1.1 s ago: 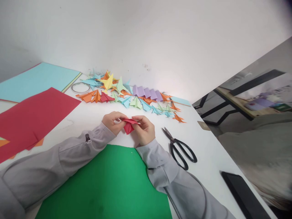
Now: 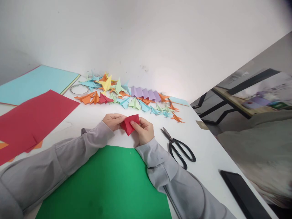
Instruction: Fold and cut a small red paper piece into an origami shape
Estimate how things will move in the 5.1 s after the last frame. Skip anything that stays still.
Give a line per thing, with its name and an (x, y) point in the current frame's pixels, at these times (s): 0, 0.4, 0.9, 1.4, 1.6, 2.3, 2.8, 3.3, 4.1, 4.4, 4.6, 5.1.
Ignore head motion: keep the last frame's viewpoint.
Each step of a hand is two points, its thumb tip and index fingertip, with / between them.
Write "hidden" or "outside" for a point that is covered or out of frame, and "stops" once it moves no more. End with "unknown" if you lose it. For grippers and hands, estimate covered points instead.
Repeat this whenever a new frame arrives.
small folded red paper: (130, 123) (128, 125) (125, 129) (123, 133) (123, 130) (129, 124) (130, 124) (132, 123) (131, 124) stops
left hand: (127, 116)/(128, 118) (128, 117)/(129, 119) (129, 123)/(130, 123) (130, 122)/(130, 122) (125, 112)/(127, 117) (128, 115)/(127, 120) (130, 117)/(127, 123) (129, 115)/(129, 120) (132, 121)/(128, 120) (130, 122)/(127, 120) (129, 122)/(127, 121) (128, 121)/(126, 120)
right hand: (131, 121)/(131, 122) (127, 124)/(127, 121) (123, 126)/(125, 130) (122, 127)/(124, 133) (123, 125)/(125, 133) (129, 121)/(129, 121) (129, 121)/(130, 121) (131, 119)/(132, 118) (130, 121)/(129, 120) stops

